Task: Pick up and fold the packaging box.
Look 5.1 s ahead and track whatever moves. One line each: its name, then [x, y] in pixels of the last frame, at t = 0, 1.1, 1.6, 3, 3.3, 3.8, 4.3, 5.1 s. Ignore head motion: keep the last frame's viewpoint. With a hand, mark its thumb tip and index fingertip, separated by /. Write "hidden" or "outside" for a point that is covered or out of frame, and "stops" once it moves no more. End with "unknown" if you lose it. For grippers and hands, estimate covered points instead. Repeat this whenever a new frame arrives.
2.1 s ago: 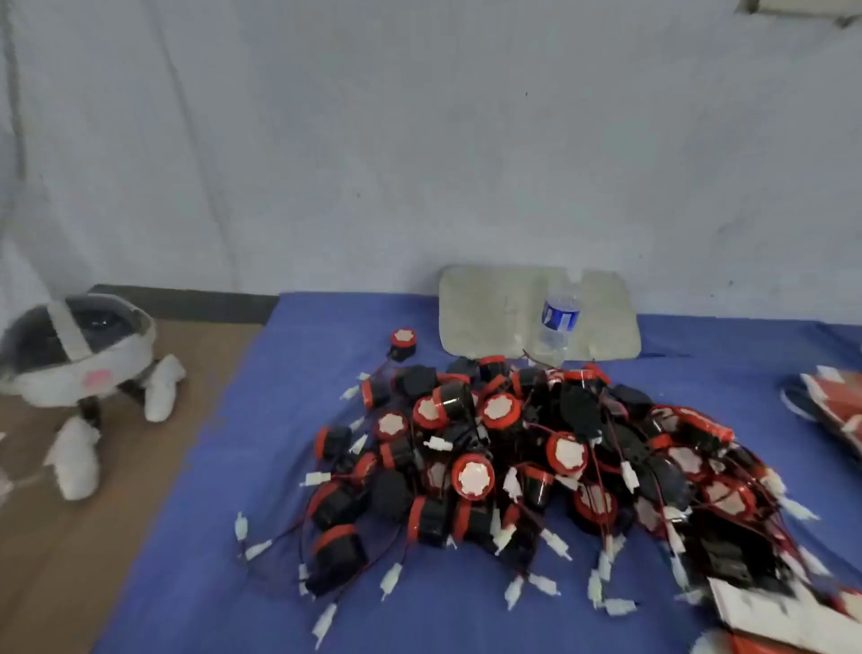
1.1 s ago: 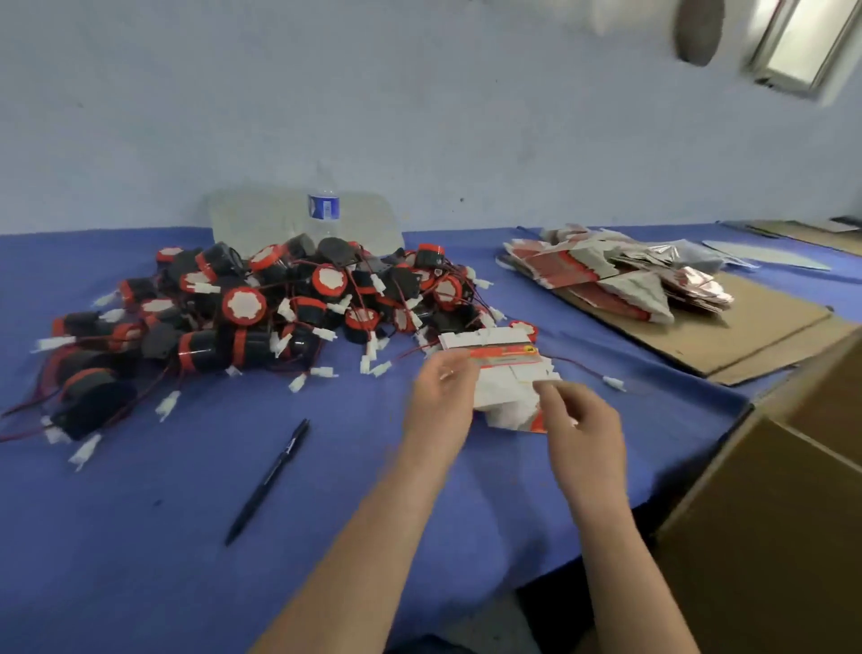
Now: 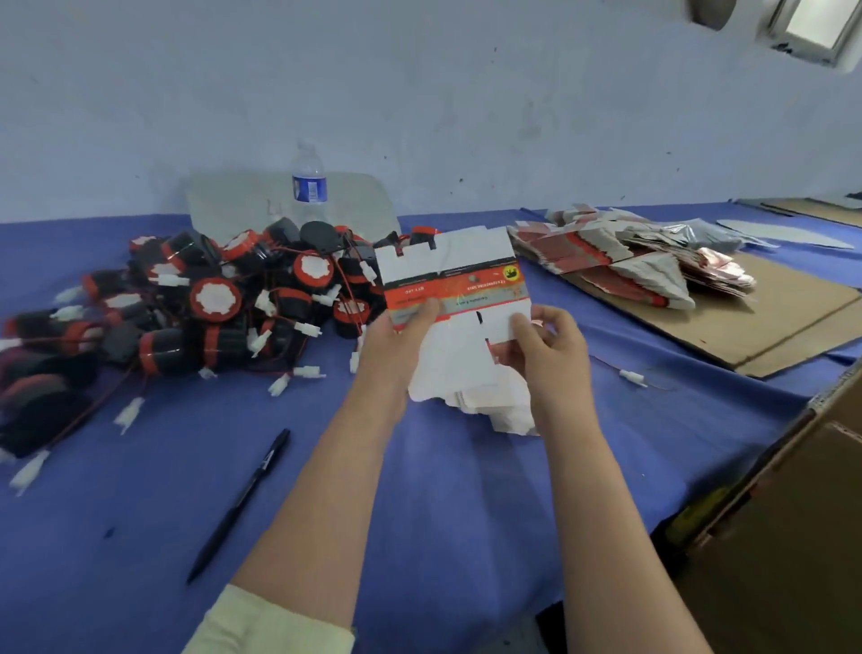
red and white packaging box: [451, 303] hidden [272, 398] [254, 357] [251, 372] [258, 378] [254, 381] [281, 380]

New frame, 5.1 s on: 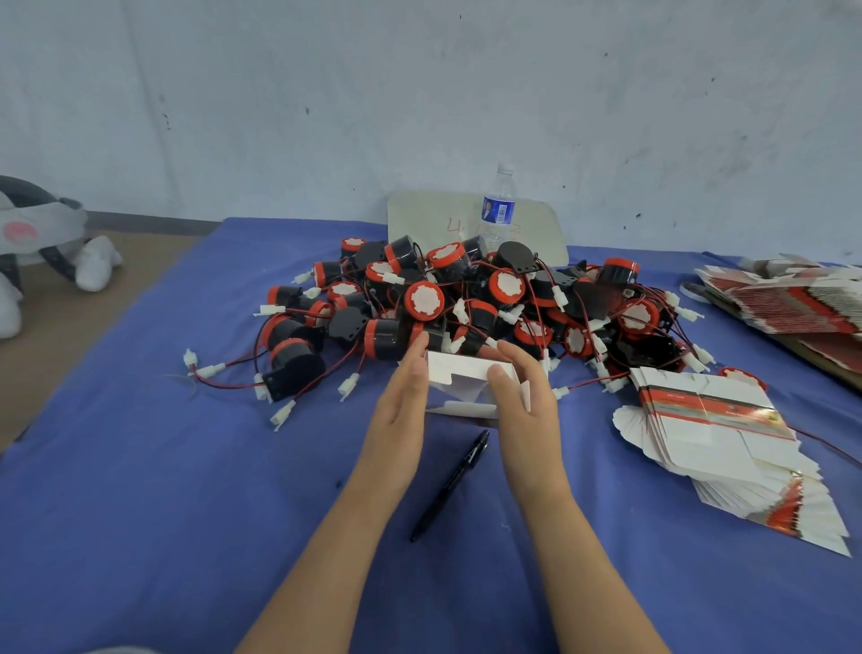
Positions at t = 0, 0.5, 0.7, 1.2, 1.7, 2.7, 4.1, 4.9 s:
red and white packaging box: [467, 386] [445, 381] [445, 374] [455, 387] [463, 384] [452, 398] [451, 397] [426, 388]
left hand: [428, 361]/[433, 325] [418, 368]/[414, 325] [427, 373]/[413, 324] [434, 381]/[422, 327] [439, 383]/[435, 337] [433, 398]/[424, 342] [428, 401]/[428, 349] [402, 393]/[401, 359]
right hand: [493, 367]/[491, 341] [469, 364]/[467, 329] [478, 358]/[464, 335] [455, 396]/[464, 363] [474, 396]/[483, 348] [471, 401]/[470, 356] [471, 398]/[468, 363] [454, 405]/[441, 363]

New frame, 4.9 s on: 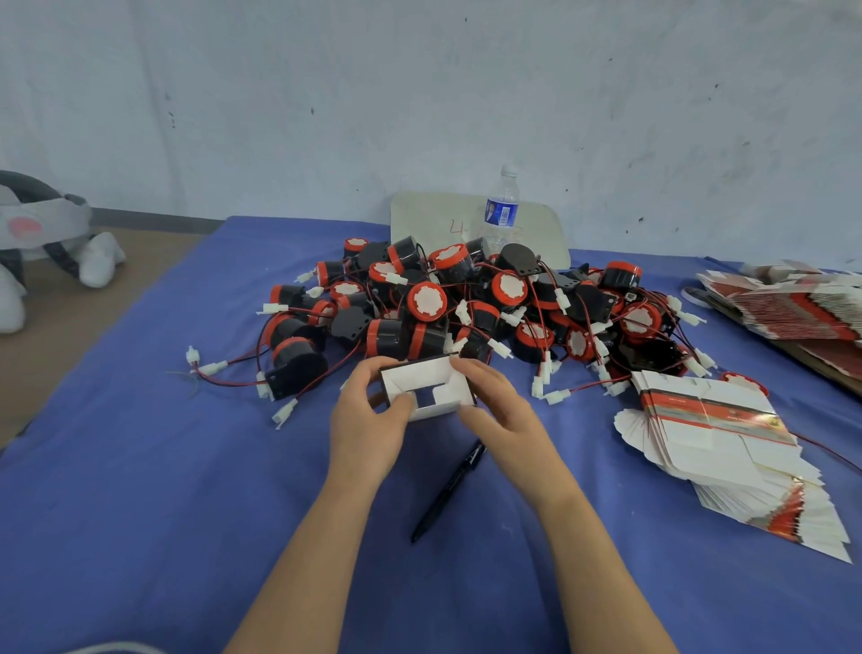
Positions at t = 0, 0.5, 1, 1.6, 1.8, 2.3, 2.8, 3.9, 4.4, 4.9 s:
red and white packaging box: [428, 388] [442, 398] [445, 400] [444, 386] [450, 387] [440, 382] [444, 372] [431, 382] [423, 375] [443, 403]
left hand: [404, 393]/[404, 359] [415, 391]/[417, 363] [423, 406]/[425, 366] [446, 400]/[407, 337] [442, 401]/[417, 340] [457, 399]/[400, 325] [471, 378]/[397, 320] [381, 361]/[443, 375] [412, 378]/[417, 373] [394, 394]/[426, 362]
right hand: [456, 406]/[444, 363] [448, 395]/[471, 354] [452, 407]/[456, 372] [463, 397]/[460, 370] [466, 396]/[474, 369] [463, 391]/[457, 359] [490, 363]/[475, 342] [394, 424]/[397, 406] [392, 434]/[392, 442] [498, 372]/[486, 356]

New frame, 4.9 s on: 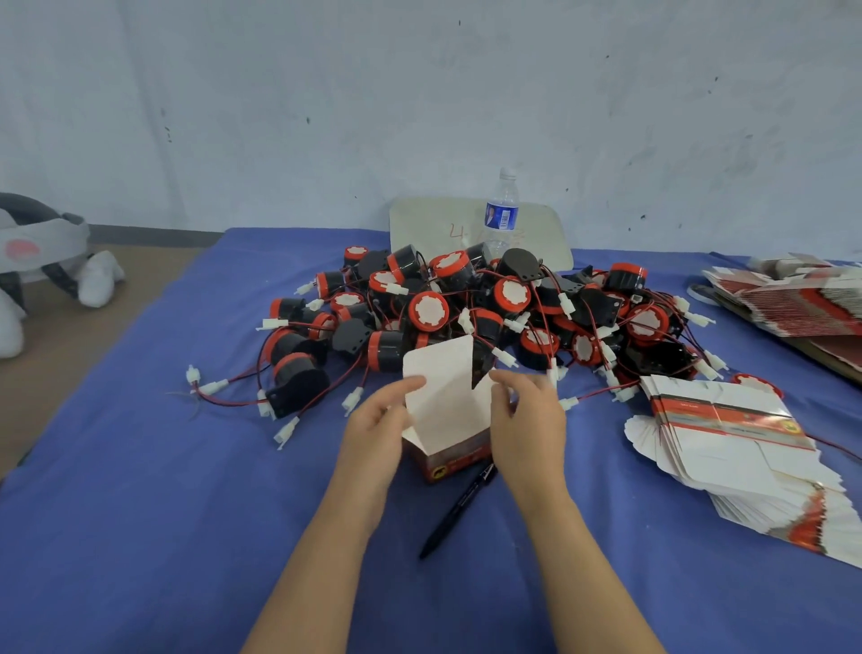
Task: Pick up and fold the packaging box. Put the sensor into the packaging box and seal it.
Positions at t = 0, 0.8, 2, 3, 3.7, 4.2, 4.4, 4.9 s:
red and white packaging box: [447, 418] [307, 401] [437, 425] [446, 414] [458, 411] stops
black and red wired sensor: [388, 351] [385, 348] [445, 364] [450, 426] [440, 429] stops
left hand: [397, 411]/[429, 377] [253, 395]/[270, 387] [400, 426]/[418, 368] [446, 402]/[453, 374] [470, 445]/[450, 405] [470, 436]/[444, 403] [459, 431]/[444, 401] [453, 437]/[443, 383]
right hand: [503, 383]/[490, 367] [392, 357]/[393, 309] [464, 351]/[453, 341] [463, 345]/[468, 351] [511, 351]/[520, 335] [494, 372]/[473, 366] [469, 376]/[474, 418] [497, 357]/[491, 326]

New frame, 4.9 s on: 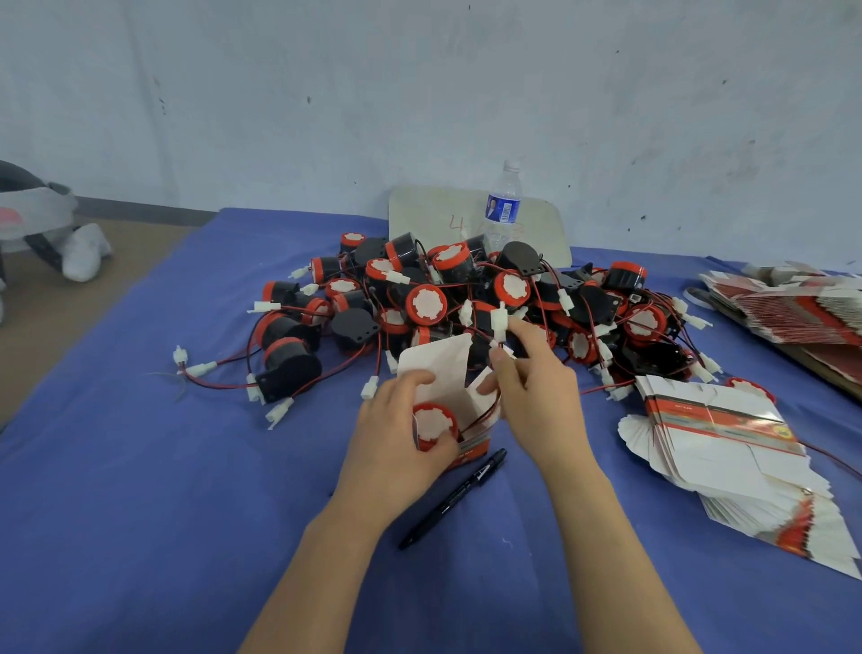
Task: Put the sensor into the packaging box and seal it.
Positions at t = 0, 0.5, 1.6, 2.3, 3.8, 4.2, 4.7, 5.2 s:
right hand: [495, 350]/[490, 318] [467, 373]/[461, 379] [472, 402]/[445, 398] [485, 414]/[455, 410] [465, 419]/[484, 439] [469, 411]/[489, 447] [477, 407]/[469, 411] [475, 413]/[500, 426]

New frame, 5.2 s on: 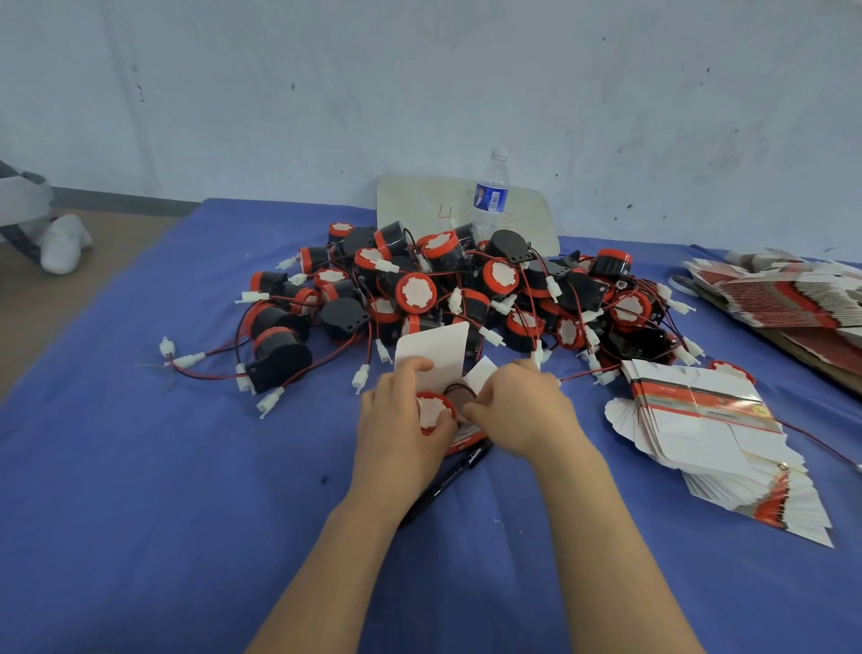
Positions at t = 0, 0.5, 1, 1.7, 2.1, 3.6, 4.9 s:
left hand: [442, 405]/[429, 359] [444, 405]/[428, 358] [447, 404]/[432, 359] [446, 405]/[437, 362] [446, 406]/[443, 368] [445, 411]/[434, 359] [445, 397]/[407, 346]
right hand: [466, 398]/[490, 411] [470, 404]/[482, 407] [455, 402]/[477, 407] [484, 363]/[480, 358] [461, 359]/[461, 358] [477, 393]/[479, 405] [511, 363]/[507, 346]

